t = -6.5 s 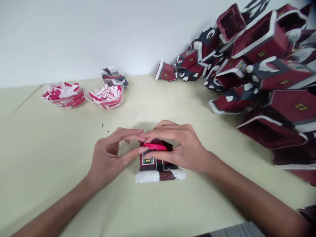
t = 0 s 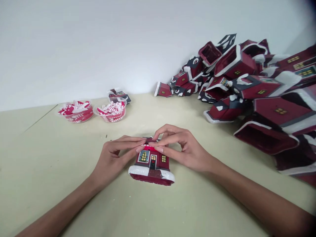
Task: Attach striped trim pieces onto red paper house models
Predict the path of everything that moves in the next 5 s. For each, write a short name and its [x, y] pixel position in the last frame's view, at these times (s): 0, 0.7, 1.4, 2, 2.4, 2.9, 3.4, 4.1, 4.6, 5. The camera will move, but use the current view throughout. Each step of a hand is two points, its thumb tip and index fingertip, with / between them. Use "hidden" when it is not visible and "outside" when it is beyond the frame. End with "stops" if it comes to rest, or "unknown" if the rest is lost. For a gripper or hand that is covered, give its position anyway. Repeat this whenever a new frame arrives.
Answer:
red model house: [152, 163] [152, 163] [155, 161] [155, 161] [156, 162] [80, 161] hidden hidden hidden hidden
red model house: [259, 87] [259, 87] [259, 87] [259, 87] [259, 87] [259, 87] [259, 87] [254, 83] [225, 72] [184, 59]
left hand: [142, 148]/[146, 143] [137, 149]/[149, 143] [148, 147]/[144, 151] [147, 148]/[142, 153] [158, 175]/[156, 144] [66, 163]/[78, 148] unknown
right hand: [157, 148]/[150, 149] [159, 152]/[151, 156] [155, 148]/[154, 149] [154, 149]/[150, 147] [159, 151]/[151, 151] [175, 130]/[166, 138] [185, 120]/[180, 109] [230, 95]/[234, 79] [203, 83]/[211, 71] [167, 81]/[172, 67]

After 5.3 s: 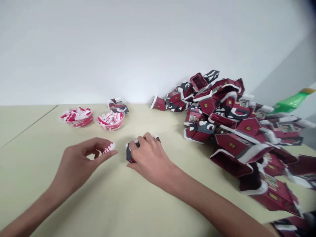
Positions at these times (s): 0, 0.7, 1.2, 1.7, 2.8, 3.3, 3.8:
red model house: [141, 149] [137, 162] [136, 171] [136, 168] [135, 172] stops
red and white striped trim piece: [109, 149] [124, 159] [132, 152] [139, 148] [131, 163] stops
left hand: [115, 151]/[107, 148] [126, 165]/[124, 159] [132, 156]/[132, 150] [135, 147]/[138, 153] [123, 164]/[132, 159] stops
right hand: [129, 165]/[133, 150] [147, 182]/[145, 147] [141, 157]/[136, 146] [138, 151]/[137, 145] [137, 162]/[134, 162] [139, 162]/[135, 163] [138, 159]/[135, 160]

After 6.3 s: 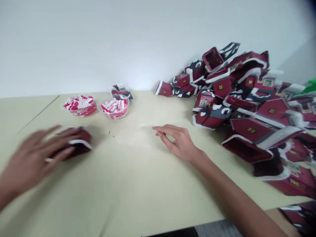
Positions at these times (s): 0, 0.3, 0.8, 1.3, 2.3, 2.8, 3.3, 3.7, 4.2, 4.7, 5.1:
red model house: [43, 135] outside hidden hidden hidden hidden hidden hidden hidden hidden hidden
red model house: [211, 117] [211, 117] [208, 117] [138, 144] [156, 162] stops
red and white striped trim piece: hidden hidden hidden hidden [123, 97] [154, 142] [149, 149] stops
right hand: [162, 135]/[152, 130] [189, 117]/[187, 101] [211, 113]/[203, 111] [158, 137]/[140, 136] [164, 148]/[154, 150] [160, 148]/[156, 141] [158, 152]/[153, 149] [159, 152]/[153, 148] [159, 151]/[152, 148] [162, 152]/[155, 151] [162, 151]/[153, 148]

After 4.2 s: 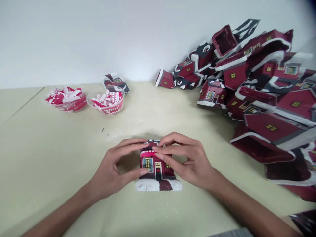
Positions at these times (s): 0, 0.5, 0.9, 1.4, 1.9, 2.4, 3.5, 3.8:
left hand: [147, 169]/[151, 146] [147, 170]/[152, 146] [147, 165]/[153, 147] [146, 166]/[155, 149] [145, 166]/[154, 150] [145, 166]/[153, 149] [145, 154]/[153, 150] [146, 153]/[152, 150]
right hand: [161, 155]/[151, 153] [164, 156]/[155, 156] [163, 155]/[153, 152] [164, 156]/[153, 154] [169, 157]/[158, 156] [173, 157]/[159, 155] [161, 156]/[158, 158] [162, 156]/[159, 160]

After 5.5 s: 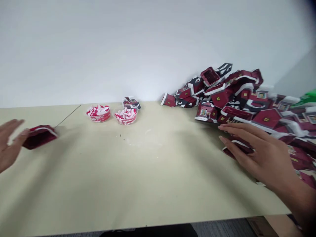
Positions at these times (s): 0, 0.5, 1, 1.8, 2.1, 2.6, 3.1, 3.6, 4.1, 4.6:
red model house: [252, 133] [252, 133] [251, 133] [225, 108] [162, 139] [153, 145] [147, 152] [148, 148] [151, 151] [151, 153]
red and white striped trim piece: hidden hidden hidden [130, 103] [130, 107] [142, 143] [147, 137] [154, 132] [147, 143] [144, 145]
right hand: [226, 139]/[221, 130] [234, 129]/[237, 111] [241, 137]/[243, 122] [212, 115]/[213, 93] [158, 144]/[154, 136] [157, 160]/[154, 134] [148, 142]/[145, 131] [155, 134]/[154, 131] [151, 145]/[145, 145] [149, 146]/[145, 145]

